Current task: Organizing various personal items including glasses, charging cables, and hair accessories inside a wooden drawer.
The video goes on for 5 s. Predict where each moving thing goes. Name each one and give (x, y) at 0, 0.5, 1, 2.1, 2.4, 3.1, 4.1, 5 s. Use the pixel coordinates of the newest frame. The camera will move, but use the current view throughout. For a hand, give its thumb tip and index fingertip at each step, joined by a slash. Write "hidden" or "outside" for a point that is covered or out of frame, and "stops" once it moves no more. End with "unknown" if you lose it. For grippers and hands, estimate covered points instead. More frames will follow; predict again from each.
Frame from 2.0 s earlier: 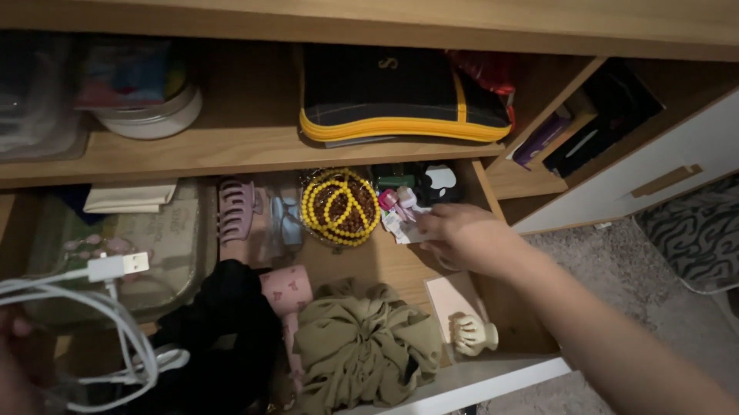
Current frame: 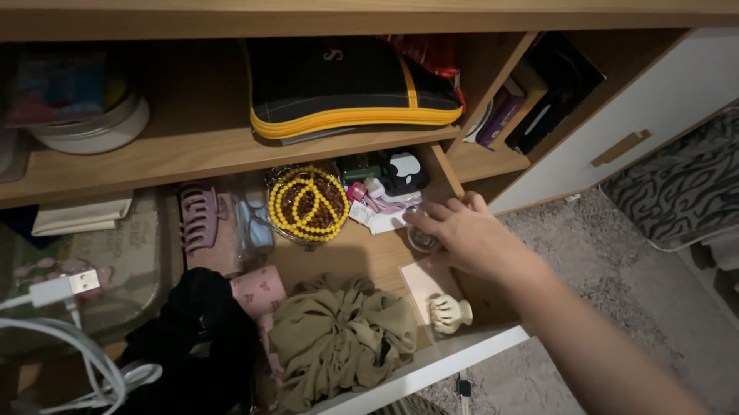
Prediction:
white charging cable: hidden hidden hidden (396, 244) (402, 257) (390, 236) (398, 241) (410, 271)
cream hair claw clip: (449, 312) (446, 317) (419, 287) hidden hidden hidden hidden (421, 294)
right hand: (431, 265)/(415, 228) (453, 324)/(439, 312) (429, 272)/(402, 261) (457, 204)/(411, 201) (454, 259)/(439, 182) (441, 218)/(417, 213) (425, 239)/(409, 225) (409, 266)/(404, 207)

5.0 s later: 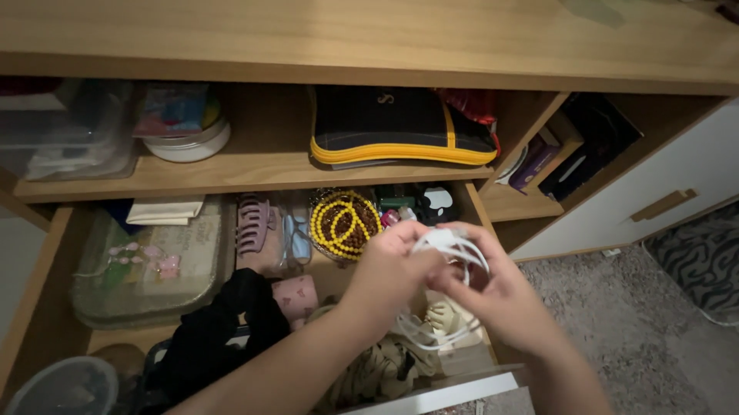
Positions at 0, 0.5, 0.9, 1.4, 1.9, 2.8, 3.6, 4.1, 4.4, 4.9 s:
white charging cable: (445, 282) (476, 304) (457, 326) (454, 328) (434, 325) stops
olive green scrunchie: (387, 363) (387, 363) (387, 363) (387, 363) (370, 355) (371, 295) (366, 327) (367, 328) (336, 352) (336, 352)
black scrunchie: (222, 329) (222, 329) (222, 329) (222, 329) (222, 329) (222, 329) (225, 367) (220, 363) (325, 319) (366, 318)
left hand: (442, 270)/(447, 260) (440, 282)/(447, 278) (415, 309)/(413, 307) (418, 318)/(424, 286) (397, 341)/(399, 297) (354, 275)/(361, 263) (230, 326)/(258, 276) (273, 316)/(258, 316) (367, 283)/(358, 263) (358, 321)/(374, 285)
right hand: (438, 289)/(438, 235) (470, 271)/(461, 278) (443, 293)/(450, 291) (452, 296)/(444, 288) (454, 300)/(442, 290) (434, 285)/(424, 255) (416, 351)/(367, 337) (403, 350)/(362, 348) (410, 374)/(390, 314) (426, 278)/(421, 270)

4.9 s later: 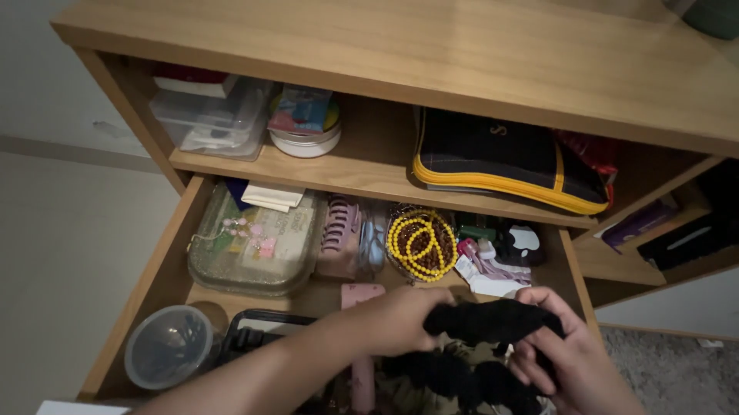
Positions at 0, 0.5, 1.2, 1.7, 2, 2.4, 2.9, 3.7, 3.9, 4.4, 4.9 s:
black scrunchie: (473, 352) (460, 344) (445, 363) (450, 380) stops
clear plastic bag with blue cloth: (372, 241) (372, 241) (372, 241) (374, 238) (378, 238) (419, 281) (396, 275) (381, 261) (383, 263) (435, 314) (423, 314)
brown-framed glasses: (372, 241) (372, 241) (372, 241) (374, 238) (378, 238) (417, 280) (390, 278) (373, 252) (374, 254) (430, 312) (423, 316)
left hand: (439, 346)/(457, 314) (380, 303)/(389, 261) (218, 300)/(222, 285) (218, 305)/(227, 294) (222, 304)/(226, 294) (283, 334)/(277, 275) (364, 309)/(376, 293) (391, 324)/(358, 255) (400, 322)/(365, 252) (439, 358)/(432, 341) (437, 364)/(431, 346)
right hand: (517, 323)/(512, 312) (473, 340)/(470, 300) (459, 337)/(448, 340) (365, 283)/(350, 257) (383, 254)/(370, 259) (443, 299)/(448, 274) (453, 298)/(446, 293) (444, 336)/(439, 327) (445, 338)/(436, 326) (449, 340)/(443, 333) (432, 353)/(433, 351)

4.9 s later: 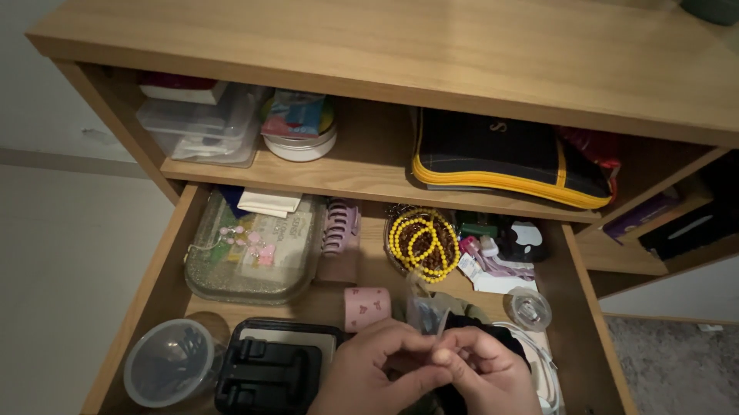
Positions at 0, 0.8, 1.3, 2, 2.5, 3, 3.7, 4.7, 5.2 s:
clear plastic bag with blue cloth: (427, 314) (426, 325) (431, 321) (459, 284) (455, 284) (465, 294) (356, 305) (349, 330) (349, 330)
brown-framed glasses: (427, 315) (426, 321) (427, 319) (452, 273) (424, 276) (439, 292) (526, 264) (418, 267) (383, 310)
left hand: (445, 367)/(438, 348) (437, 348)/(438, 365) (435, 351)/(421, 371) (435, 282)/(408, 301) (422, 321)/(432, 254) (400, 316)/(426, 270) (346, 332)/(365, 256) (377, 259)/(386, 259) (395, 279)/(394, 261)
right hand: (438, 354)/(439, 351) (440, 342)/(446, 345) (439, 333)/(440, 351) (473, 281)/(492, 309) (485, 272)/(500, 256) (494, 294)/(490, 272) (571, 264)/(612, 244) (472, 312)/(455, 288) (429, 347)/(421, 306)

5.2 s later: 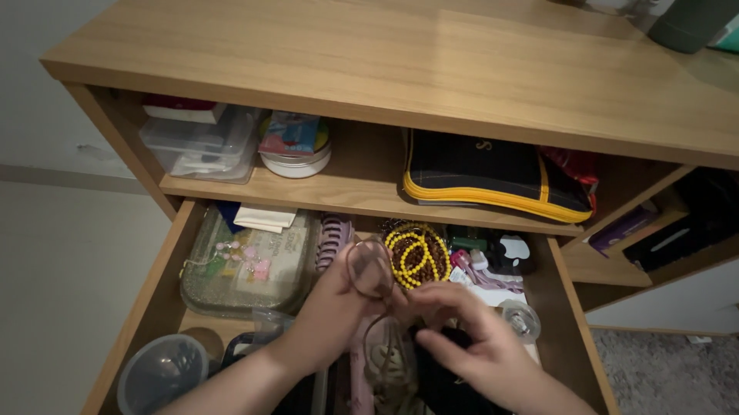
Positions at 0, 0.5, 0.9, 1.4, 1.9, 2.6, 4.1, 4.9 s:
brown-framed glasses: (381, 305) (393, 296) (460, 245) (431, 226) (440, 242) (439, 225) (431, 30) (430, 27)
left hand: (392, 275)/(390, 260) (376, 260)/(381, 252) (379, 256)/(393, 249) (361, 240)/(373, 225) (366, 245)/(376, 229) (372, 252)/(383, 241) (347, 36)/(368, 31) (391, 48)/(356, 36)
right hand: (424, 338)/(416, 300) (431, 349)/(411, 310) (521, 268)/(495, 272) (509, 257)/(501, 240) (508, 260)/(495, 242) (518, 266)/(512, 253) (543, 76)/(504, 34) (487, 67)/(491, 55)

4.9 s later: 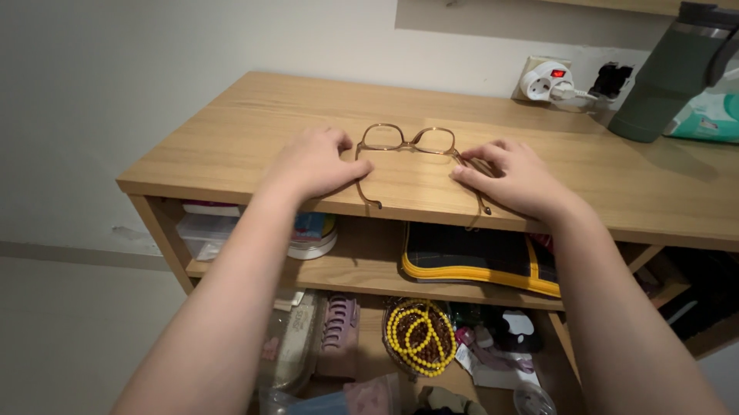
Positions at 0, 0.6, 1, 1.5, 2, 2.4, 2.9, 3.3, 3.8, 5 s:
clear plastic bag with blue cloth: (335, 399) (335, 399) (335, 399) (335, 399) (335, 399) (335, 399) (335, 399) (335, 399) (335, 399) (352, 404)
brown-framed glasses: (408, 144) (434, 118) (449, 364) (444, 341) outside (422, 408) outside (412, 410) outside (481, 388)
left hand: (375, 163)/(350, 152) (371, 145)/(367, 115) (345, 318)/(366, 318) (356, 322)/(374, 314) (347, 410)/(362, 391) (330, 398)/(345, 377) (363, 406)/(363, 398) (357, 395)/(353, 385) (383, 404)/(390, 377) outside/(380, 372)
right hand: (456, 173)/(461, 161) (480, 156)/(478, 127) (546, 371)/(516, 343) (512, 356)/(496, 332) outside/(515, 407) (488, 411)/(480, 385) outside/(466, 398) outside/(487, 402) outside/(494, 412) outside/(479, 387)

